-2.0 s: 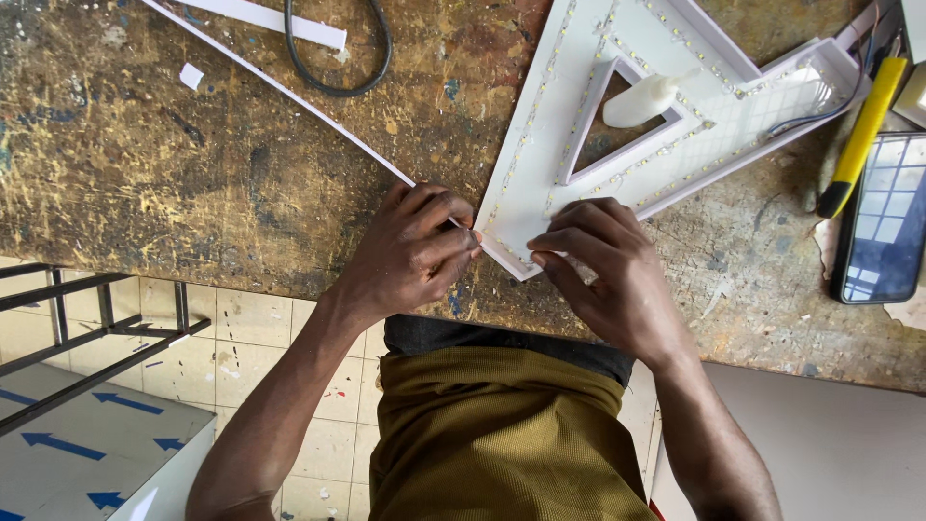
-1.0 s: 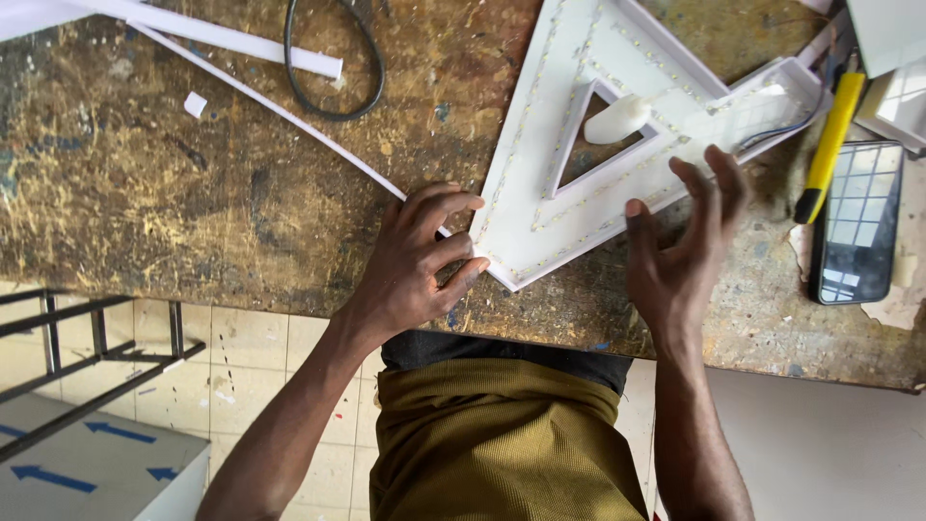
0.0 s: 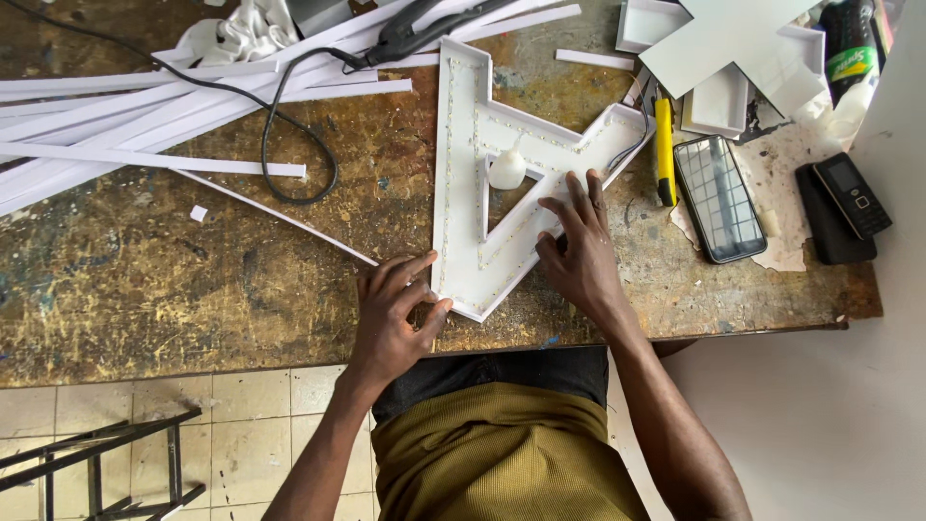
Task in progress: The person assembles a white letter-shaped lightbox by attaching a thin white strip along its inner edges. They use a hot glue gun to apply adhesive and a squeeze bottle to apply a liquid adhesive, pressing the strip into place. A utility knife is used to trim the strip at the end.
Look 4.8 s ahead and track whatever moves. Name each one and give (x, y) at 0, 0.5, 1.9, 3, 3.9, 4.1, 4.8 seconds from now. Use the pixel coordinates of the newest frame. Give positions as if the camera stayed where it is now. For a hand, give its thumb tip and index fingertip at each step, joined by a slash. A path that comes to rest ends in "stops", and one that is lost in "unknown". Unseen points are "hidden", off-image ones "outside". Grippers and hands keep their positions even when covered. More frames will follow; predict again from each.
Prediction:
white letter A lightbox: (518, 171) (495, 174) (478, 166) stops
thin white edging strip: (297, 220) (297, 266) (308, 283) stops
small white glue squeeze bottle: (508, 168) (508, 168) (494, 171) (610, 194) stops
left hand: (449, 304)/(434, 307) (460, 313)/(442, 319) (453, 317)/(460, 315) (463, 318)/(463, 324) (463, 318)/(463, 319) (463, 314)/(464, 317) (463, 320)/(457, 327)
right hand: (543, 240)/(540, 206) (540, 232)/(531, 195) (483, 178)/(484, 156) (604, 212)/(652, 159) (506, 305)/(507, 308) stops

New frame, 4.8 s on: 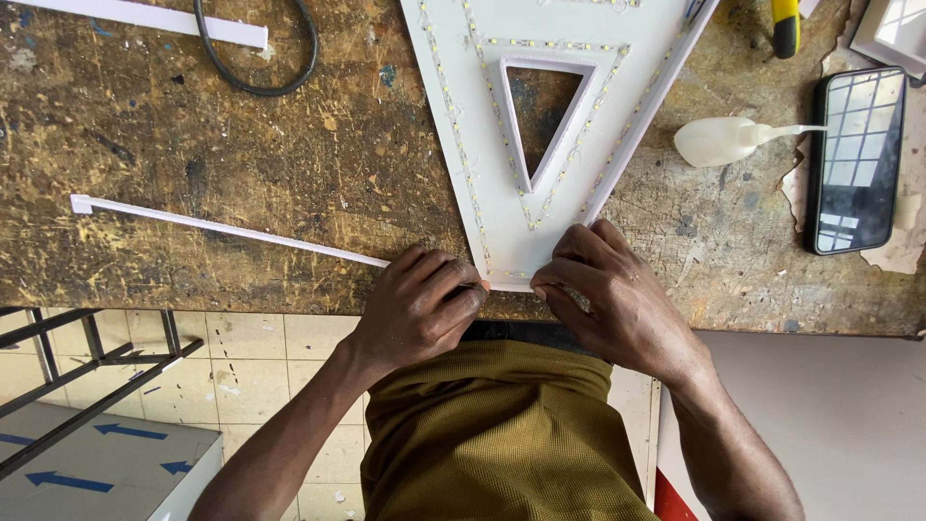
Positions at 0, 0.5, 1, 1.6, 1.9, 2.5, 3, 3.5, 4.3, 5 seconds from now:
thin white edging strip: (275, 239) (273, 235) (269, 248) (274, 249) (267, 275) (278, 262) (278, 243) stops
black corded heating tongs: hidden hidden outside outside (635, 195) (639, 424) (566, 455) (528, 439) (468, 445) (443, 464)
left hand: (482, 293)/(474, 302) (489, 291)/(484, 290) (484, 302)/(476, 302) (472, 299)/(467, 308) (487, 314)/(468, 323) (481, 303)/(473, 310) (475, 300)/(487, 292) (474, 317)/(492, 277) (503, 331)/(494, 281) (490, 309)/(491, 283)
right hand: (541, 287)/(546, 292) (544, 243)/(539, 242) outside outside (568, 266)/(586, 151) (569, 427)/(559, 336) (527, 431)/(547, 352) (552, 388)/(533, 354) (502, 408)/(504, 355) (488, 419)/(497, 361)

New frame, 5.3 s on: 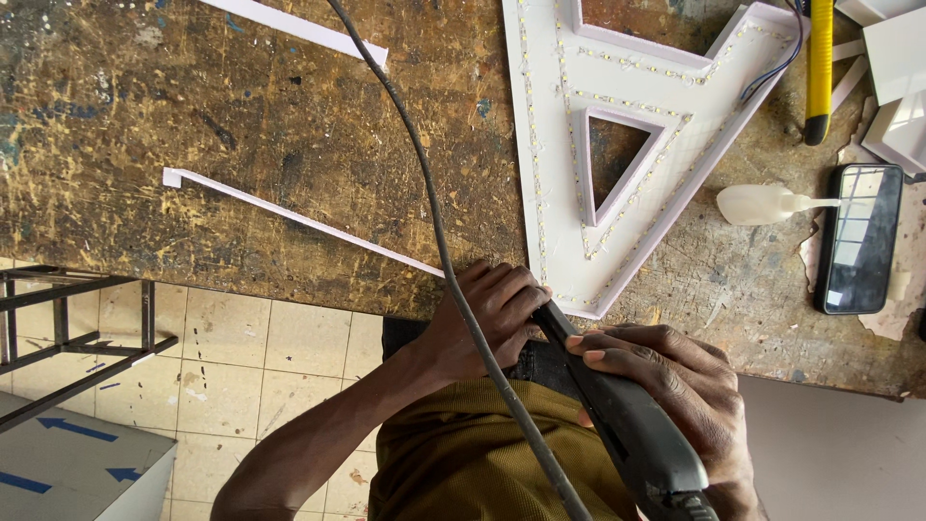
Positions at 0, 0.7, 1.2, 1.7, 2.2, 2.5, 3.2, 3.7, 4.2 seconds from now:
white letter A lightbox: (625, 120) (625, 120) (625, 120) (625, 120) (625, 120) (625, 120) (576, 164) (559, 162) (567, 159)
thin white edging strip: (347, 237) (351, 237) (360, 167) (392, 66) (454, 115) (458, 113) (468, 209) (480, 245) (470, 262)
black corded heating tongs: (627, 415) outside hidden outside outside outside stops
left hand: (541, 321)/(545, 296) (530, 309)/(539, 303) (489, 294)/(516, 290) (502, 275)/(534, 281) (518, 285)/(543, 286) (517, 283)/(536, 285) (553, 323)/(566, 324) (452, 213)/(444, 176) outside
right hand: (571, 406)/(587, 357) (580, 416)/(591, 362) (689, 301)/(726, 235) outside (736, 7)/outside (634, 154)/(644, 109) (646, 246)/(647, 181) (649, 234)/(640, 180) (656, 233)/(641, 184)

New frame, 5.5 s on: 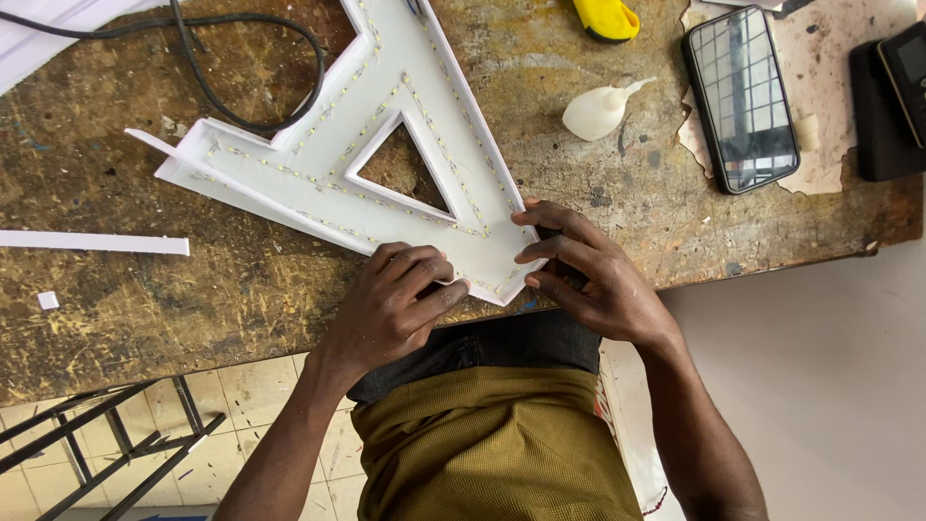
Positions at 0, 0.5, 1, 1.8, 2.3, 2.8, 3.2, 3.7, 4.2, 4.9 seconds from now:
thin white edging strip: (304, 223) (298, 244) (300, 233) (300, 228) (302, 225) (311, 229) (309, 230) (307, 227) (302, 226) (300, 218)
small white glue squeeze bottle: (596, 111) (596, 111) (596, 111) (596, 111) (596, 111) (596, 111) (596, 111) (596, 111) (586, 164) (540, 255)
left hand: (457, 297)/(459, 293) (445, 291)/(450, 297) (451, 287)/(458, 291) (473, 297)/(483, 298) (474, 302)/(488, 302) (476, 299)/(488, 302) (480, 301)/(482, 304) (464, 295)/(482, 302) (470, 299)/(482, 301) (476, 295)/(485, 294)
right hand: (523, 277)/(513, 259) (518, 278)/(506, 261) (520, 275)/(509, 261) (523, 275)/(512, 256) (525, 275)/(514, 254) (528, 276)/(516, 278) (525, 277)/(514, 281) (585, 142)/(701, 55) (594, 182)/(584, 136) (511, 268)/(519, 243)

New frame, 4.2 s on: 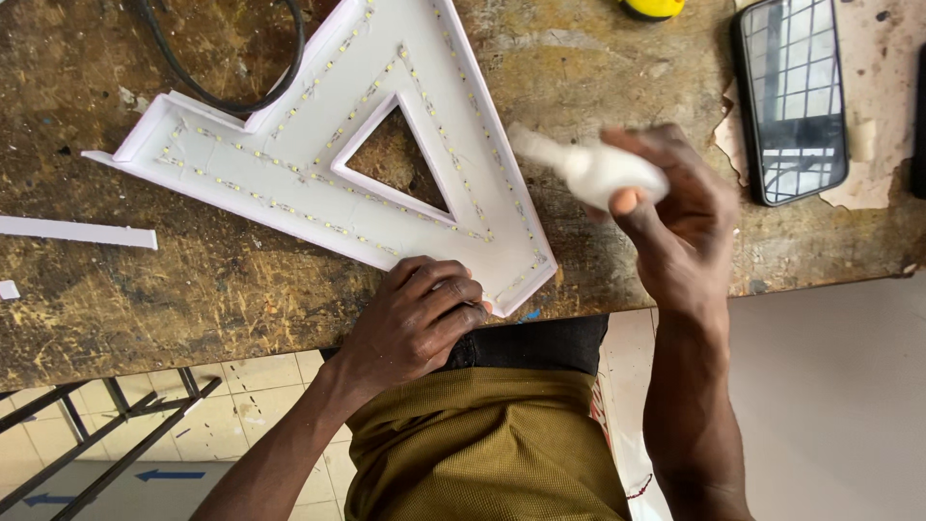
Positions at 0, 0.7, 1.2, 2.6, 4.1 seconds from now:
small white glue squeeze bottle: (611, 175) (550, 277) (546, 279) (603, 150) (600, 148)
left hand: (469, 312)/(482, 315) (476, 309)/(486, 307) (469, 301)/(484, 303) (467, 307)/(480, 306) (401, 282)/(414, 284)
right hand: (621, 203)/(613, 142) (517, 295)/(528, 262) (517, 296)/(524, 261) (559, 157)/(595, 129) (497, 313)/(497, 313)

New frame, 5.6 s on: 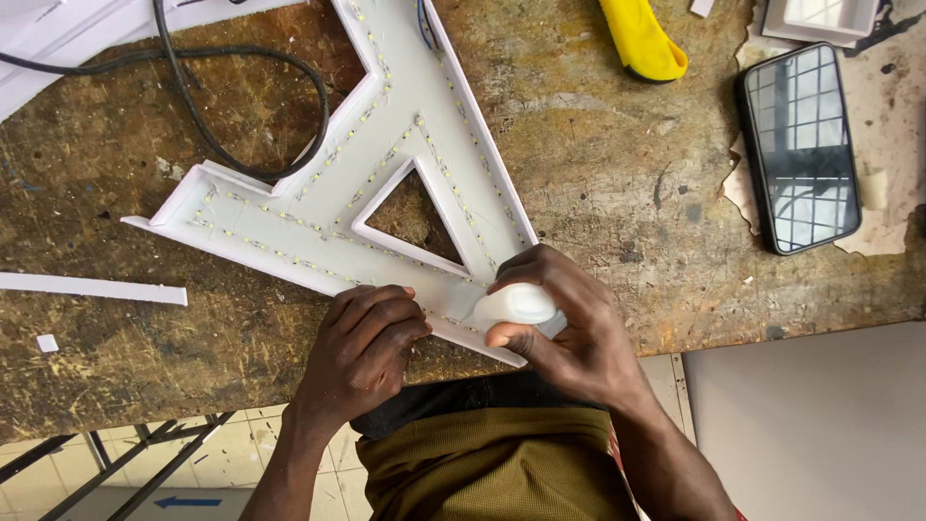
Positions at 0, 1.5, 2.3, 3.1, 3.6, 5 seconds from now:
white letter A lightbox: (394, 181) (394, 181) (381, 196) (379, 198) (380, 189) (378, 200)
thin white edging strip: (311, 282) (304, 280) (303, 289) (304, 287) (307, 277) (315, 301)
small white glue squeeze bottle: (518, 308) (540, 328) (575, 268) (582, 225) stops
left hand: (424, 330)/(432, 326) (407, 322)/(424, 326) (391, 331)/(412, 335) (396, 332)/(412, 341) (406, 340)/(412, 337) (326, 311)/(337, 312)
right hand: (485, 340)/(492, 292) (514, 359)/(517, 317) (558, 289)/(573, 249) (459, 362)/(459, 348) (470, 349)/(463, 347) (499, 337)/(508, 324)

